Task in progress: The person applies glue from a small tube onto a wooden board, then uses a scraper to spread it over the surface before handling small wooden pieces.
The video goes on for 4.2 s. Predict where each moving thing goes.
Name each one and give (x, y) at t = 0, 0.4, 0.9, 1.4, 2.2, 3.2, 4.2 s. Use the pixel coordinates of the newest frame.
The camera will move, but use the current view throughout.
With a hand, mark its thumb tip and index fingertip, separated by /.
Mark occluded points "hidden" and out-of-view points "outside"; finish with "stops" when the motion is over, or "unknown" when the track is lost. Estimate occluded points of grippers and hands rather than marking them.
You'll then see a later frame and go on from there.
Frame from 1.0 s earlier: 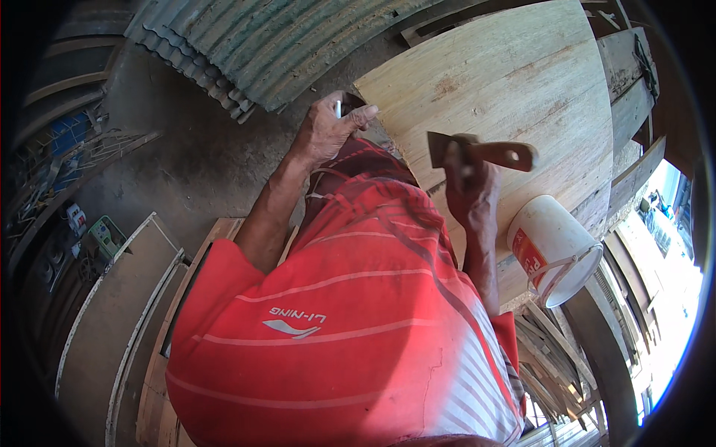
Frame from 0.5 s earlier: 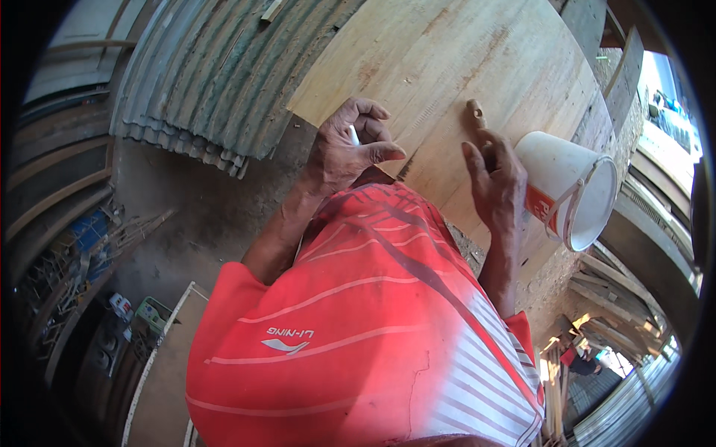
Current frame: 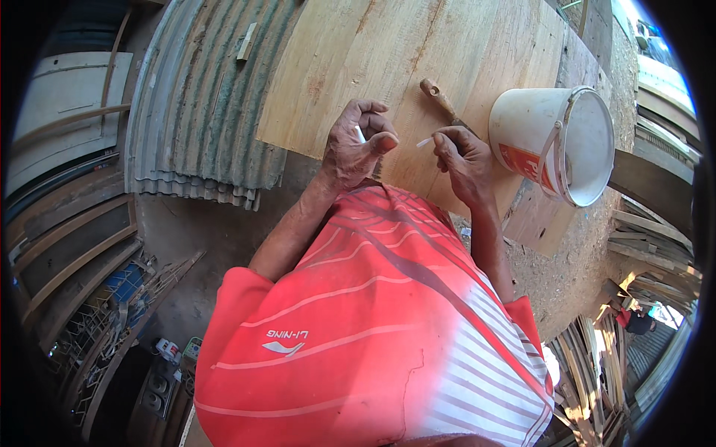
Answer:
wooden-handled metal scraper: (454, 118) (454, 118) (454, 118) (454, 118) (454, 118) (454, 118) (375, 106)
small white glue tube: (360, 135) (370, 148) (382, 164) (395, 180) (387, 194) (323, 144) (299, 155)
small white glue cap: (425, 142) (391, 144) (413, 147) hidden hidden (422, 145) (386, 148)
left hand: (386, 140)/(385, 105) (363, 145)/(385, 85) (394, 160)/(394, 146) (400, 193)/(408, 179) (394, 209)/(398, 193) (329, 152)/(335, 133) (296, 154)/(310, 157)
right hand: (435, 137)/(438, 133) (391, 152)/(392, 140) (396, 147)/(411, 157) (411, 185)/(425, 178) (403, 209)/(417, 193) (419, 153)/(439, 145) (368, 111)/(368, 107)

